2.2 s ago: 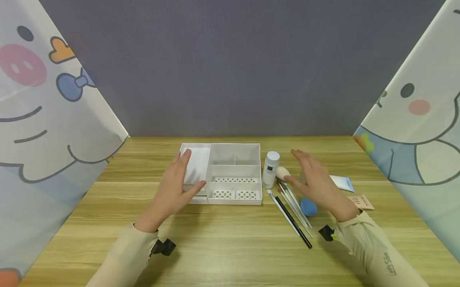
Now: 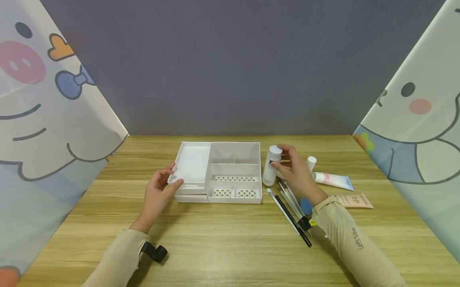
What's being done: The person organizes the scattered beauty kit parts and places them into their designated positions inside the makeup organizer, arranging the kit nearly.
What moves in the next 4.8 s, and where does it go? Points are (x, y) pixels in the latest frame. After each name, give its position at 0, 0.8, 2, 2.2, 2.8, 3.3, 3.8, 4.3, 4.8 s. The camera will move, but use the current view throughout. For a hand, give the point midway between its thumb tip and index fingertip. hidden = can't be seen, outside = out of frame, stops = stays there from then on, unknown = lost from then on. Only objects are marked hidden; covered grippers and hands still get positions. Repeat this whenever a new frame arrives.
white cylindrical bottle with black label: (272, 165) (271, 152) (254, 138) (247, 138) (229, 140) (219, 141) (217, 147) stops
right hand: (277, 156) (276, 141) (256, 125) (249, 125) (228, 128) (217, 130) (213, 140) (214, 148) (215, 148)

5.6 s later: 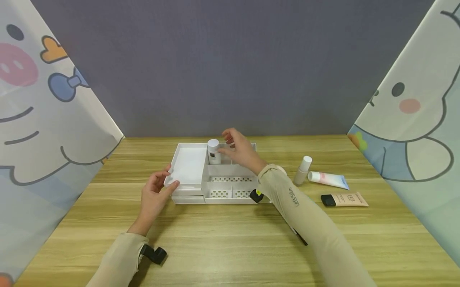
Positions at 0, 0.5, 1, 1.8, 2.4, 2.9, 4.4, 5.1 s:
small beige bottle with white cap: (303, 171) (303, 171) (303, 171) (303, 171) (303, 171) (299, 169) (297, 166) (287, 160)
right hand: (218, 143) (242, 132) (264, 132) (296, 140) (306, 150) (306, 160) (305, 155) (297, 147)

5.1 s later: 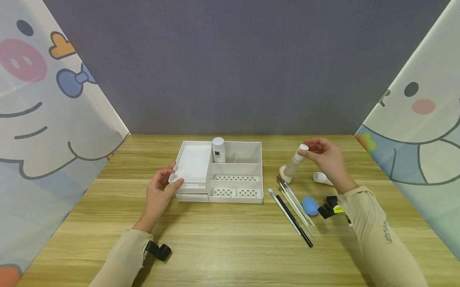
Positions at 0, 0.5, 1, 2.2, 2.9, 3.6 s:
small beige bottle with white cap: (295, 161) (287, 159) (278, 152) (252, 140) (237, 142) (231, 149)
right hand: (304, 147) (293, 144) (283, 137) (253, 124) (235, 127) (228, 139)

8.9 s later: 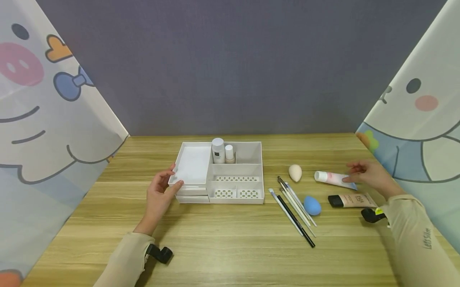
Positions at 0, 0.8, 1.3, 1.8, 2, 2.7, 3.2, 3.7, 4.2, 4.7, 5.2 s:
white, pink and blue cream tube: (336, 179) (336, 179) (336, 175) (337, 169) (337, 164) (331, 157) (324, 152) (318, 149) (310, 144) (297, 140) (288, 136)
right hand: (350, 174) (356, 184) (355, 180) (360, 173) (360, 165) (349, 147) (340, 138) (329, 134) (319, 128) (305, 123) (295, 118)

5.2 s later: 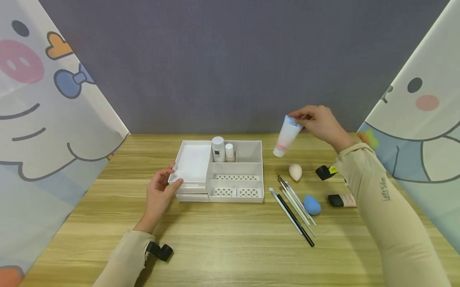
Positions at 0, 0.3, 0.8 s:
white, pink and blue cream tube: (288, 136) (280, 133) (267, 129)
right hand: (295, 117) (288, 114) (274, 109)

